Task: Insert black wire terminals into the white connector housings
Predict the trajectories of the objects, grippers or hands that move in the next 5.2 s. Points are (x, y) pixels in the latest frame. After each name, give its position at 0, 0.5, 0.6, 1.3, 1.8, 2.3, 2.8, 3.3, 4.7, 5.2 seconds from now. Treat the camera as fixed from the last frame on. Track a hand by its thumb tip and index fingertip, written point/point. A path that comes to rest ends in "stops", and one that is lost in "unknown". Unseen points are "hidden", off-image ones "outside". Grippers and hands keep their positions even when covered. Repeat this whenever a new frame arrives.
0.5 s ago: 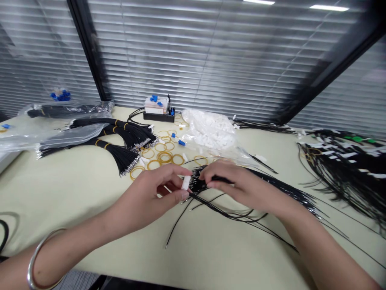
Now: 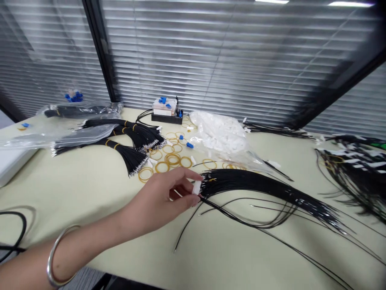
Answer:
white connector housing: (197, 188) (197, 184) (199, 184) (203, 190) (203, 190) (204, 191) (206, 197) (191, 174) stops
black wire with metal terminal: (283, 196) (301, 194) (279, 195) (270, 204) (272, 206) (273, 206) (271, 211) hidden hidden hidden
black wire with metal terminal: (194, 213) (194, 213) (194, 213) (194, 213) (194, 213) (194, 213) (194, 213) (194, 213) (285, 214) hidden
left hand: (199, 197)/(201, 183) (200, 194)/(202, 177) (202, 195)/(203, 177) (204, 200)/(209, 183) (205, 200)/(210, 183) (206, 201)/(211, 184) (207, 206)/(216, 193) (194, 182)/(194, 169) stops

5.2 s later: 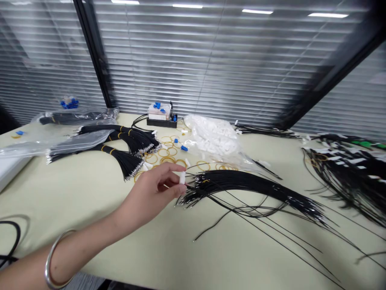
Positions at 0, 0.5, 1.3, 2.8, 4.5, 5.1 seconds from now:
white connector housing: (182, 178) (187, 181) (192, 188) (182, 175) (184, 179) (189, 186)
black wire with metal terminal: (226, 214) (226, 214) (226, 214) (226, 214) (269, 190) (250, 201)
left hand: (185, 185)/(186, 172) (189, 191)/(191, 175) (196, 198)/(196, 183) (186, 182)/(184, 170) (187, 187)/(186, 174) (192, 196)/(192, 181)

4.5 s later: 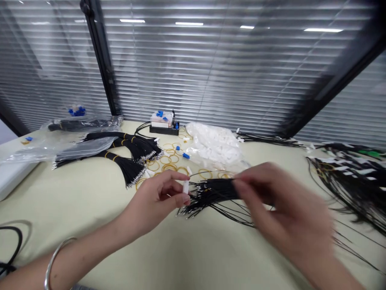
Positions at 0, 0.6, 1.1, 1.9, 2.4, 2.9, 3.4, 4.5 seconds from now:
white connector housing: (186, 188) (191, 195) (193, 197) (195, 200) (193, 200) (189, 191) (186, 195) (184, 192)
black wire with metal terminal: (271, 201) (252, 211) (252, 212) (253, 215) (255, 217) (256, 214) hidden hidden
left hand: (189, 195)/(188, 182) (194, 205)/(194, 190) (196, 207)/(196, 191) (199, 209)/(199, 194) (196, 208)/(198, 195) (190, 201)/(195, 188) (194, 199)/(191, 194) (194, 209)/(191, 187)
right hand: (233, 192)/(230, 193) (208, 195)/(206, 196) (211, 197)/(209, 199) (210, 202)/(207, 202) (209, 203)/(206, 199) (208, 206)/(206, 211) (216, 194)/(197, 188) (227, 217)/(226, 215)

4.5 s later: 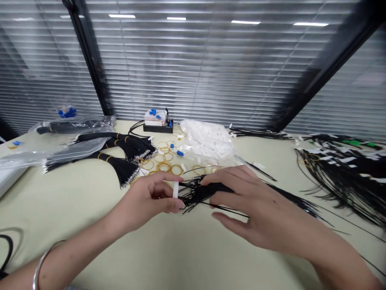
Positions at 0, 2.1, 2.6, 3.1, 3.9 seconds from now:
white connector housing: (176, 190) (182, 202) (182, 198) (184, 199) (184, 201)
black wire with metal terminal: hidden (266, 206) (233, 218) (228, 219) (229, 221)
left hand: (185, 205)/(183, 184) (190, 221)/(191, 195) (188, 216)/(188, 188) (192, 215)/(191, 187) (191, 218)/(191, 188)
right hand: (216, 211)/(216, 209) (241, 206)/(230, 196) (209, 199)/(203, 203) (207, 209)/(203, 213) (208, 214)/(202, 216)

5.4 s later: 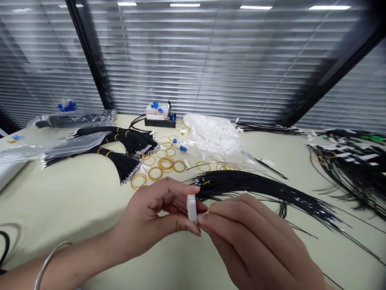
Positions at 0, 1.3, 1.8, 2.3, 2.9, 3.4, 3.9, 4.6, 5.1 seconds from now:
white connector housing: (192, 208) (192, 207) (195, 207) (186, 212) (189, 206) (191, 208) (189, 200) (190, 197) (192, 201)
black wire with metal terminal: (247, 230) (243, 227) (243, 229) (249, 242) (256, 241) (257, 245) (260, 240) hidden hidden
black wire with metal terminal: hidden hidden hidden (255, 185) (263, 174) (279, 185) (306, 202) (250, 227) (247, 230)
left hand: (201, 231)/(200, 195) (200, 225)/(205, 191) (201, 226)/(202, 194) (190, 229)/(196, 209) (195, 220)/(197, 199) (195, 222)/(196, 201) (196, 214)/(195, 192) (196, 212)/(194, 186) (196, 215)/(197, 190)
right hand: (214, 224)/(202, 222) (207, 221)/(204, 226) (212, 222)/(208, 225) (207, 194)/(199, 193) (226, 171)/(218, 170) unknown

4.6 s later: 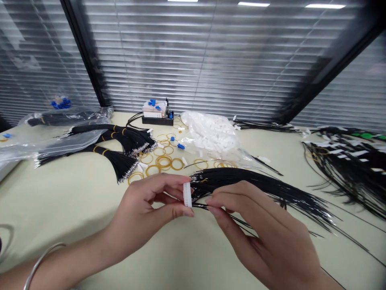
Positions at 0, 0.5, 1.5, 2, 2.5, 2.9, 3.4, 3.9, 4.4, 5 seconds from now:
white connector housing: (187, 195) (189, 199) (191, 202) (191, 203) (191, 201) (191, 204) (191, 202) (185, 192) (190, 201) (192, 204)
black wire with metal terminal: (247, 224) (244, 226) (247, 229) (248, 228) (247, 225) (247, 226) (248, 226) (252, 217) (249, 223) (250, 226)
left hand: (193, 209)/(191, 184) (194, 213)/(194, 188) (195, 216)/(197, 188) (195, 216)/(197, 189) (196, 218)/(196, 190) (197, 220)/(198, 191) (198, 218)/(198, 189) (191, 206)/(191, 180) (196, 216)/(197, 186) (197, 222)/(201, 189)
right hand: (219, 205)/(211, 207) (216, 210)/(207, 212) (215, 211)/(206, 216) (224, 209)/(204, 213) (219, 211)/(216, 213) (224, 212)/(226, 230) (225, 211)/(217, 218) (232, 205)/(222, 208) (229, 209)/(218, 212) (221, 210)/(212, 216)

